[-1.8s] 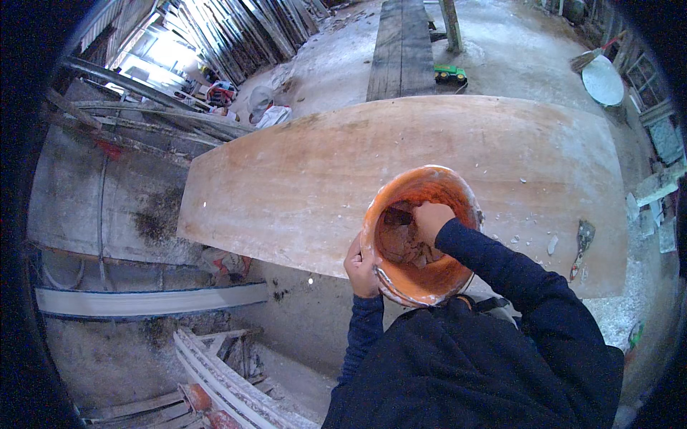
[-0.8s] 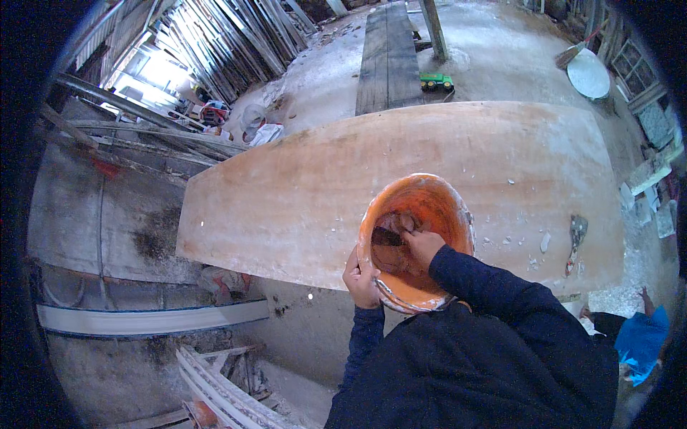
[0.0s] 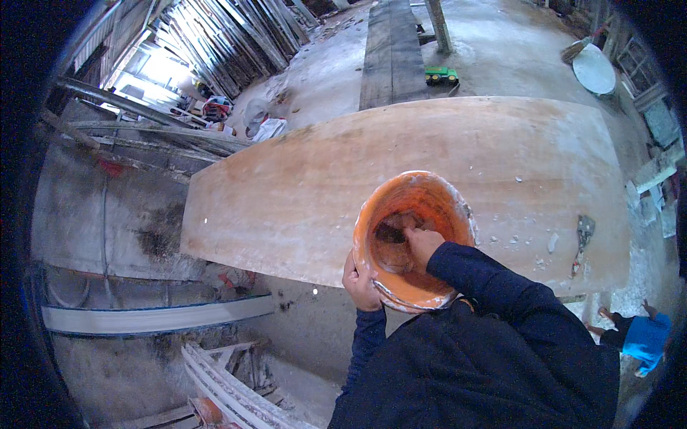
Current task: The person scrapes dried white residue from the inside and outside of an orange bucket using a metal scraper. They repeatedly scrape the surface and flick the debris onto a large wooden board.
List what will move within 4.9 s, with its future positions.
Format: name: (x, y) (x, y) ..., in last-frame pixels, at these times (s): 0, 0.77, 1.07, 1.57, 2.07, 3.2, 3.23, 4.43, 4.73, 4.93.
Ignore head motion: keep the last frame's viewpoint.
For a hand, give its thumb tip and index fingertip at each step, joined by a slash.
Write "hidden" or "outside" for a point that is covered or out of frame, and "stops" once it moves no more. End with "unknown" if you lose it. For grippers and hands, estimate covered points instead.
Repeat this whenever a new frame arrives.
metal scraper with dark handle: (394, 234) (394, 236) (401, 234) (392, 268) (388, 269) (404, 279) (404, 279) (396, 274) stops
right hand: (416, 257)/(410, 234) (413, 246)/(412, 234) (416, 248)/(414, 233) (405, 279)/(402, 271) (402, 280)/(403, 274) (419, 290)/(419, 286) (419, 291)/(419, 287) (408, 282)/(408, 277) stops

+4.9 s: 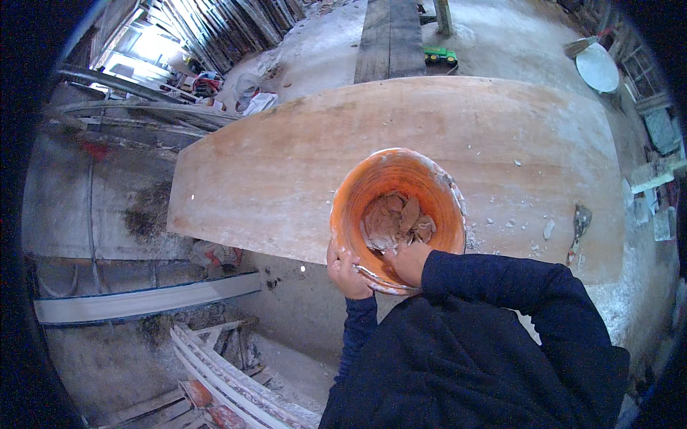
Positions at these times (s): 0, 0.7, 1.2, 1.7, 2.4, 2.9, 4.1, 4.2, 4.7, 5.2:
metal scraper with dark handle: (380, 253) (375, 243) (369, 244) (372, 231) (373, 233) (381, 221) (399, 209) (392, 214) (410, 221) (401, 197)
right hand: (394, 264)/(395, 258) (382, 250)/(384, 244) (379, 262)/(380, 251) (384, 237)/(385, 234) (383, 244)/(384, 232) (397, 226)/(393, 219) (424, 224)/(409, 206) (423, 227)/(409, 211) (427, 236)/(422, 222) (415, 201)/(408, 191)

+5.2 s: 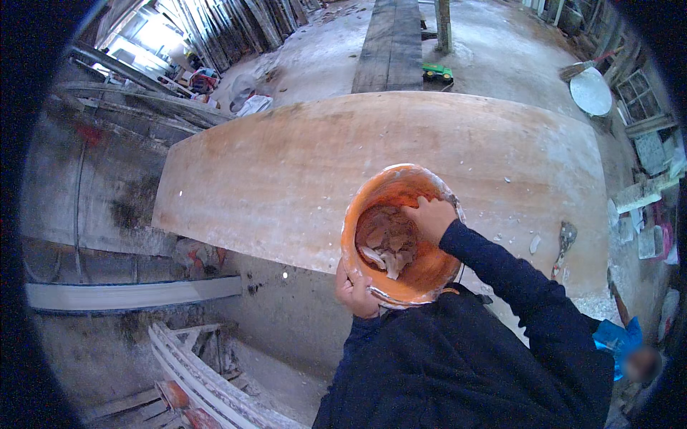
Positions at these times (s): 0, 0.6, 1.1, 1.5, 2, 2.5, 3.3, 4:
orange bucket: (403, 236) (404, 236) (402, 237) (395, 233) (408, 215) (472, 196) (634, 205) (641, 204)
metal scraper with dark handle: (401, 213) (408, 265) (412, 221) (427, 235) (386, 248) (499, 172) hidden hidden
left hand: (364, 276)/(352, 248) (368, 277)/(356, 248) (367, 277)/(354, 249) (361, 265)/(345, 239) (357, 226)/(355, 200) (360, 239)/(357, 217) (346, 266)/(346, 255) (352, 268)/(350, 257)
right hand: (416, 218)/(408, 208) (418, 269)/(419, 266) (421, 227)/(417, 218) (431, 247)/(430, 233) (412, 272)/(419, 255) (509, 198)/(507, 179) (589, 220)/(596, 213) (506, 274)/(495, 268)

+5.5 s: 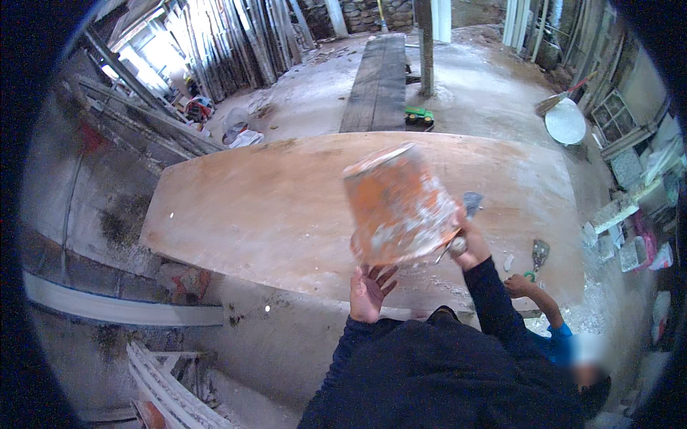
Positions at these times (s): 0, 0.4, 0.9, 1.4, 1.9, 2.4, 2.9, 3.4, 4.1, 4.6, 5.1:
orange bucket: (400, 207) (332, 247) (348, 240) (340, 238) (331, 239) (319, 233) (339, 229) (352, 231) (358, 227) (364, 227) (366, 229)
metal scraper with dark handle: (468, 211) (415, 272) (385, 281) (350, 273) (344, 234) (349, 221) (351, 264) (357, 268) (371, 250) (400, 240) (398, 227)
left hand: (357, 268)/(376, 256) (301, 281)/(297, 266) (304, 238)/(311, 229) (289, 224)/(302, 219) (280, 234)/(289, 229) (295, 241)/(283, 220) (318, 257)/(302, 231) (318, 245)/(312, 225) (361, 244)/(352, 229) (396, 242)/(387, 223) (409, 248)/(398, 230)
right hand: (460, 211)/(447, 207) (414, 269)/(411, 276) (405, 295)/(396, 275) (366, 292)/(362, 270) (366, 252)/(358, 227) (368, 245)/(362, 213) (376, 281)/(363, 258) (377, 284)/(368, 263) (396, 277)/(383, 255) (422, 272)/(409, 251) (421, 260)/(408, 239)

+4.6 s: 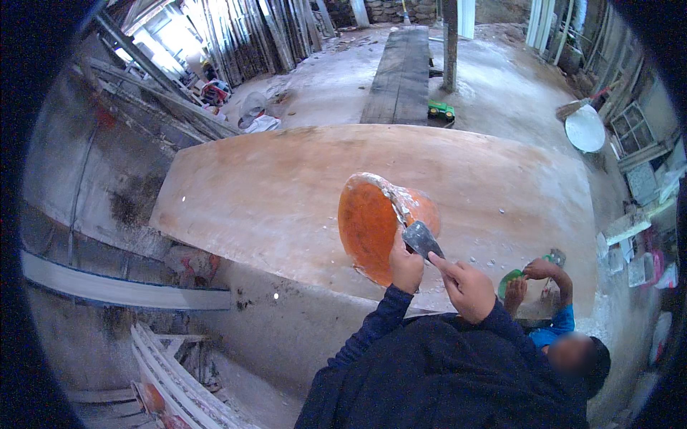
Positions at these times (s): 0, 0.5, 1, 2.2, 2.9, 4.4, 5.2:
orange bucket: (386, 225) (388, 228) (386, 227) (394, 240) (393, 245) (390, 257) (393, 250)
metal scraper with dark handle: (424, 242) (423, 229) (433, 232) (409, 244) (413, 225) (408, 237) (403, 255)
left hand: (419, 243)/(411, 222) (431, 250)/(421, 231) (399, 257)/(389, 238) (386, 262)/(365, 250) (395, 277)/(374, 266) (397, 297)/(374, 283) (399, 288)/(377, 276)
right hand: (444, 277)/(433, 254) (445, 265)/(433, 242) (449, 257)/(446, 232) (424, 268)/(422, 248) (425, 246)/(425, 231) (422, 261)/(420, 244) (421, 276)/(417, 257)

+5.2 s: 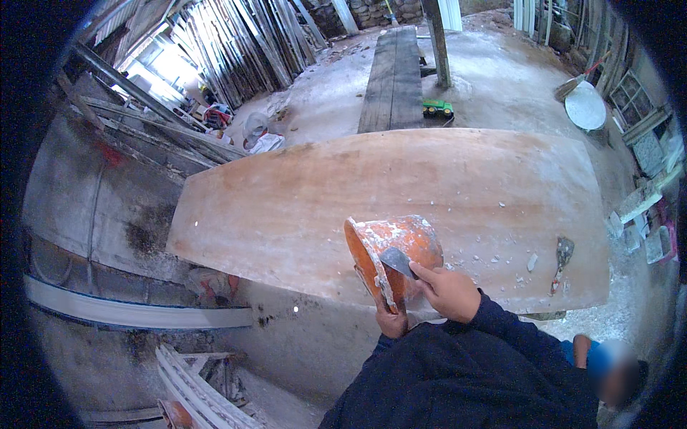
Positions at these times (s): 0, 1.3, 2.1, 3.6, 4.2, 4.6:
orange bucket: (393, 257) (407, 241) (409, 239) (409, 247) (416, 255) (419, 249)
metal scraper with dark handle: (399, 263) (432, 257) (434, 236) (429, 257) (443, 266) (444, 276)
left hand: (402, 294)/(380, 284) (413, 266)/(399, 245) (413, 270)/(396, 255) (415, 288)/(404, 271) (434, 294)/(414, 267) (425, 279)/(403, 252)
right hand: (418, 281)/(414, 263) (444, 282)/(443, 261) (447, 263)/(444, 243) (448, 280)/(440, 260) (464, 288)/(455, 269) (466, 299)/(458, 278)

